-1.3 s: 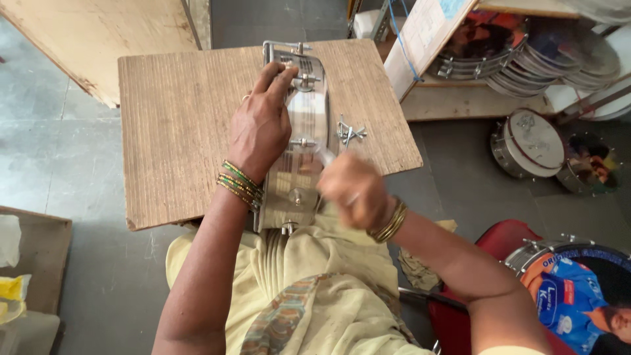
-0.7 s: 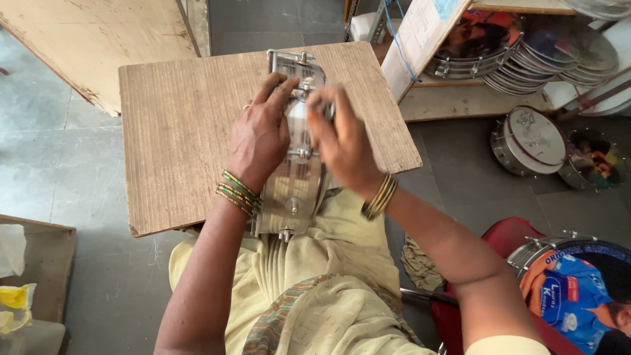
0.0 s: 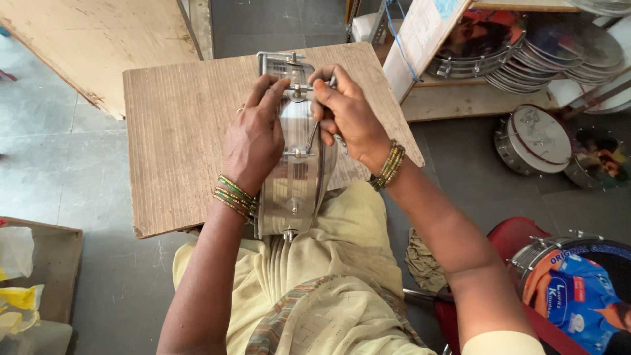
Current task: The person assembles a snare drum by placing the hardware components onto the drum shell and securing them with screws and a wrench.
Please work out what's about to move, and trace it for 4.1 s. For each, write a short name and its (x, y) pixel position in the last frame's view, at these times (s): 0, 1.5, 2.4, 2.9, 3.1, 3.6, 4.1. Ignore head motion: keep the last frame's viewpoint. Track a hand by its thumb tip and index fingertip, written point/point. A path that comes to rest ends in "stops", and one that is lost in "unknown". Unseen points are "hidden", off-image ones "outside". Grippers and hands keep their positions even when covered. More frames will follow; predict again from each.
chrome snare drum: (294, 153) (273, 142) (272, 155) stops
steel open-ended wrench: (319, 120) hidden (369, 165) stops
hooked steel tension rod with nut: (295, 153) (268, 142) (274, 142) (280, 138) (281, 137) (277, 134) (279, 132)
hooked steel tension rod with nut: (296, 90) (253, 79) (255, 82) (260, 79) stops
left hand: (270, 115)/(285, 79) (236, 112)/(240, 71) (250, 118)/(244, 75) (254, 112)/(249, 72) (256, 112)/(250, 72) (255, 106)/(248, 69) (254, 105)/(251, 66)
right hand: (319, 78)/(314, 83) (361, 136)/(362, 124) (294, 144)/(280, 126) (300, 141)/(292, 126) (308, 145)/(286, 117) (286, 146)/(287, 108) (284, 153)/(289, 110)

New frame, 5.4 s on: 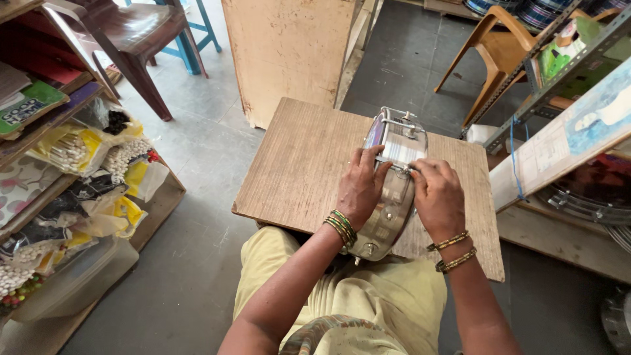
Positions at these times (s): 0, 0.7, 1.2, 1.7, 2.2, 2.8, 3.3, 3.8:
hooked steel tension rod with nut: (402, 124) (403, 122) (401, 122) (405, 123) (410, 123) stops
right hand: (414, 173)/(414, 164) (413, 174)/(420, 159) (407, 169)/(416, 150) (405, 172)/(423, 148) (405, 184)/(423, 155) (413, 200)/(429, 171) (422, 180)/(430, 169) (420, 178)/(426, 164)

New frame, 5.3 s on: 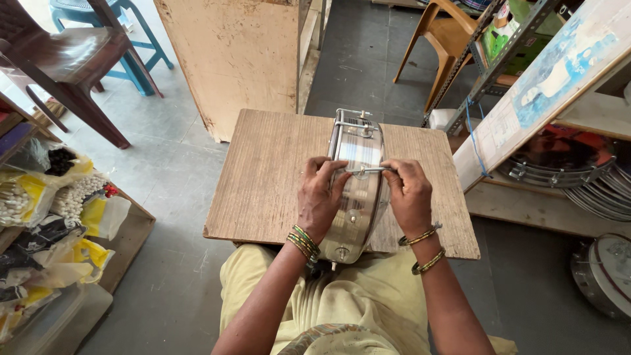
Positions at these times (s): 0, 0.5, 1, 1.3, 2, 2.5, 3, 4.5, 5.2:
chrome snare drum: (355, 189) (349, 189) (349, 191) (351, 190) (350, 188) (347, 189) (347, 192) (336, 200) (348, 185)
steel open-ended wrench: (434, 228) (434, 228) (434, 228) (434, 228) (434, 228) (434, 228) (447, 219) hidden (412, 192)
hooked steel tension rod with nut: (363, 171) (377, 162) (384, 163) (361, 151) (420, 213) hidden hidden hidden hidden
hooked steel tension rod with nut: (355, 125) (347, 125) (348, 128) (345, 127) (352, 130) (346, 137) (339, 143) (330, 182) (355, 171)
left hand: (347, 174)/(343, 164) (341, 176)/(349, 161) (340, 180)/(355, 164) (336, 185)/(359, 166) (344, 145)/(343, 123) (337, 143)/(337, 131) (329, 146)/(329, 143) (324, 188)/(325, 180) (341, 164)/(332, 140)
right hand: (385, 171)/(385, 162) (394, 159)/(398, 151) (398, 159)/(408, 151) (360, 138)/(356, 123) (421, 214)/(428, 211) (431, 229)/(429, 226) (426, 248)/(425, 246) (367, 242)/(355, 245) (404, 215)/(402, 226)

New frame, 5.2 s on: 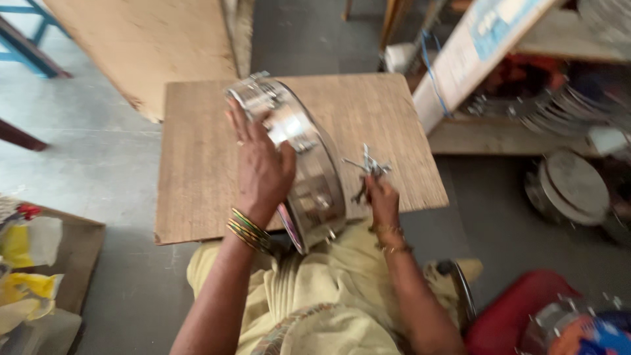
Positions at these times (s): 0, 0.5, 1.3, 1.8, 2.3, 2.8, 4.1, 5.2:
chrome snare drum: (296, 166) (313, 163) (305, 161) (300, 166) (294, 163) (298, 166) (305, 168) (304, 168)
steel open-ended wrench: (363, 189) (406, 174) (313, 94) (284, 113) (267, 156) (288, 112) (307, 115) (307, 115)
hooked steel tension rod with nut: (301, 147) (325, 137) (312, 144) (298, 149) (293, 144) (295, 149) (305, 148) (304, 150)
left hand: (283, 142)/(266, 113) (310, 107)/(285, 84) (289, 110)/(279, 83) (272, 114)/(270, 84) (259, 110)/(262, 83) (270, 112)/(269, 85) (279, 111)/(279, 84) (280, 112)/(279, 86)
right hand: (368, 176)/(367, 187) (401, 154)/(390, 154) (337, 78)/(338, 65) (313, 96)/(316, 84) (341, 144)/(341, 138) (296, 78)/(292, 79) (305, 79)/(303, 78) (303, 78)/(301, 80)

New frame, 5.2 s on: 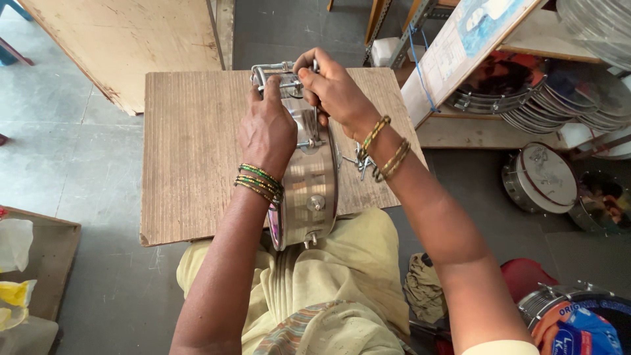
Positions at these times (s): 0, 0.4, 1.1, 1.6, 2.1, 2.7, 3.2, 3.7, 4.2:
steel open-ended wrench: (317, 106) (322, 166) (321, 104) (332, 166) (333, 103) (339, 176) (346, 196) stops
right hand: (301, 68)/(298, 71) (324, 189)/(315, 191) (307, 67)/(301, 69) (330, 197)/(326, 196) (329, 63)/(323, 63) (323, 204)/(324, 202) (342, 199)/(346, 192) (326, 138)/(320, 122) (316, 149)/(318, 133)

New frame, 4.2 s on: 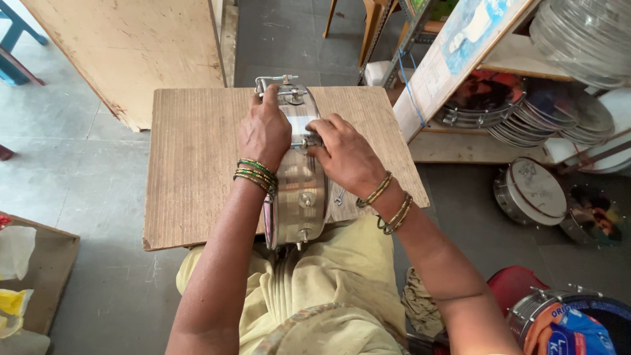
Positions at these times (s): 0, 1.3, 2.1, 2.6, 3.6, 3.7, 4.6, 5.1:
hooked steel tension rod with nut: (299, 144) (305, 145) (304, 145) (303, 146) (303, 141) (302, 142) (285, 141) (288, 140)
left hand: (274, 109)/(275, 87) (280, 106)/(280, 83) (280, 107)/(279, 84) (278, 105)/(277, 82) (275, 105)/(278, 84) (275, 105)/(278, 83) (275, 149)/(255, 123) (282, 149)/(263, 131)
right hand: (313, 150)/(314, 136) (323, 143)/(318, 132) (320, 144)/(322, 136) (323, 151)/(319, 134) (322, 163)/(328, 128) (316, 147)/(324, 115) (311, 147)/(309, 128) (313, 141)/(312, 125)

